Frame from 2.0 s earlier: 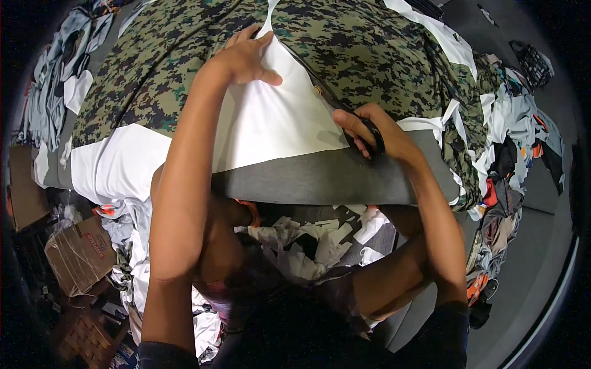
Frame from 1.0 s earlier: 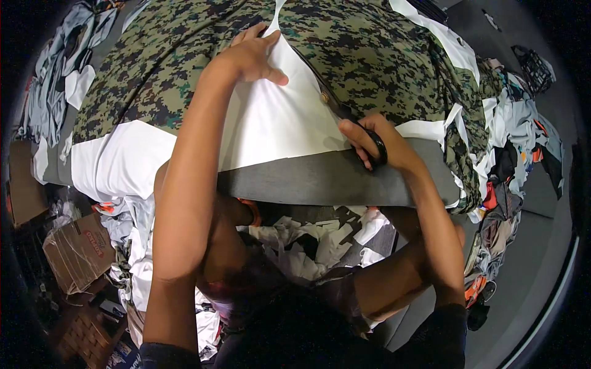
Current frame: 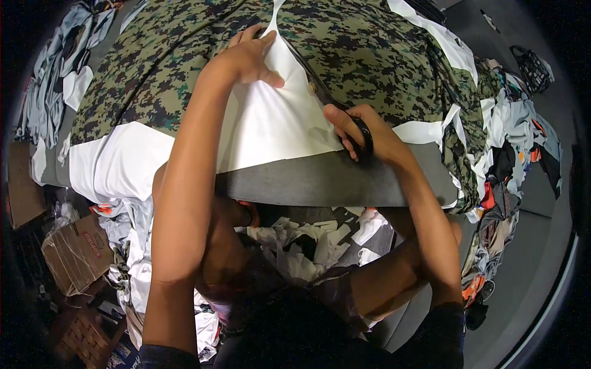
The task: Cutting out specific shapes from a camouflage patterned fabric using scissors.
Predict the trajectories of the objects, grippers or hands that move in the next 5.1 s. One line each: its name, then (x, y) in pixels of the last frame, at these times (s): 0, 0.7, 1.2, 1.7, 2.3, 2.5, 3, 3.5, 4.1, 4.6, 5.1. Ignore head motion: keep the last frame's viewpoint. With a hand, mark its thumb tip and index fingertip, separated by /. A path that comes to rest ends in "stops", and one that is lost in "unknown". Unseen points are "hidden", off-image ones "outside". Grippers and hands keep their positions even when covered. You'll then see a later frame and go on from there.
large black-handled scissors: (324, 95) (322, 95) (320, 96) (324, 117) (343, 129) (376, 142) (411, 102) (422, 127) (437, 173) (450, 196) (381, 228)
camouflage-printed white fabric sheet: (284, 48) (284, 49) (282, 47) (293, 49) (304, 57) (316, 78) (308, 74) (317, 92) (285, 85) (329, 109) (324, 114)
left hand: (273, 85)/(271, 35) (275, 85)/(270, 34) (275, 85)/(272, 35) (271, 70)/(265, 30) (267, 60)/(271, 37) (296, 118)/(309, 99) (241, 163)/(251, 146) (276, 212)/(277, 213) (141, 104)/(133, 80) (144, 135)/(139, 112) (300, 149)/(313, 96)

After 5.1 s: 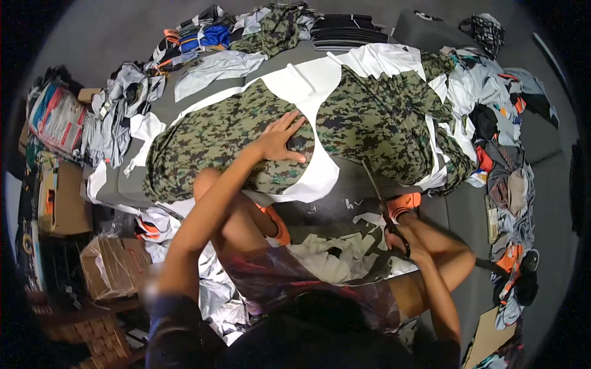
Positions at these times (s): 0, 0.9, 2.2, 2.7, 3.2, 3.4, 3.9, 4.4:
large black-handled scissors: (382, 205) (353, 190) stops
left hand: (304, 153)/(305, 118) (317, 164)/(325, 127) (316, 168)/(335, 135) (317, 166)/(336, 134) (320, 162)/(333, 131) (320, 167)/(333, 138) (316, 168)/(333, 137) (320, 167)/(336, 133)
right hand: (390, 230)/(392, 237) (359, 220)/(372, 227) (355, 214)/(369, 224) (358, 214)/(371, 225) stops

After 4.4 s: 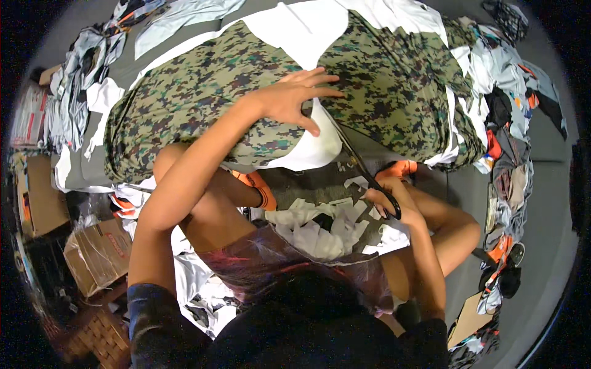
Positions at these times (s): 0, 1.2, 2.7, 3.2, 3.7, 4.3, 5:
large black-handled scissors: (358, 163) (358, 164) (354, 168) (349, 162) stops
right hand: (364, 194)/(378, 210) (364, 195)/(377, 210) (361, 199)/(372, 214) (356, 199)/(368, 214) (351, 190)/(362, 208) stops

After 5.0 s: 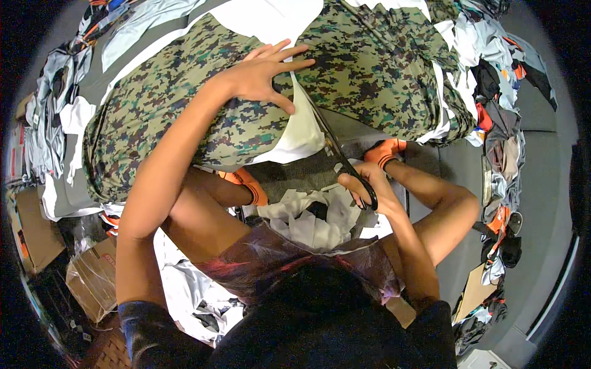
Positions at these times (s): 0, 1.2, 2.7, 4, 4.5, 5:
large black-handled scissors: (336, 149) (333, 151) (328, 140) (323, 146) (321, 137) (319, 137)
right hand: (340, 180)/(355, 196) (335, 183)/(352, 201) (332, 174)/(345, 192) (328, 177)/(338, 199) (324, 165)/(334, 188) (320, 165)/(333, 191)

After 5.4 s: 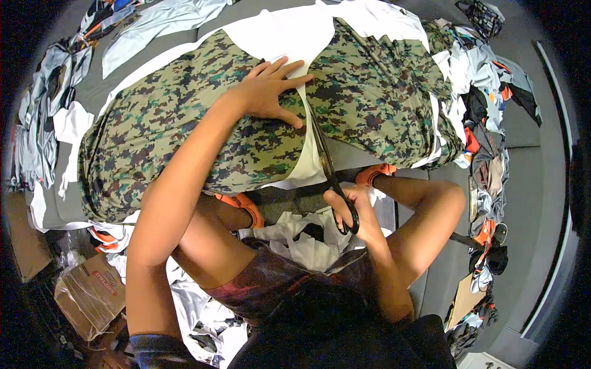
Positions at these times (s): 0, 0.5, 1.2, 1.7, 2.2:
large black-handled scissors: (328, 170) (324, 171) (311, 178) (392, 161) (426, 113)
camouflage-printed white fabric sheet: hidden (299, 89) (286, 94) (272, 96) (252, 95)
right hand: (329, 194)/(339, 219) (325, 195)/(335, 220) (309, 210)/(319, 225) (378, 186)/(376, 187) (426, 128)/(432, 122)

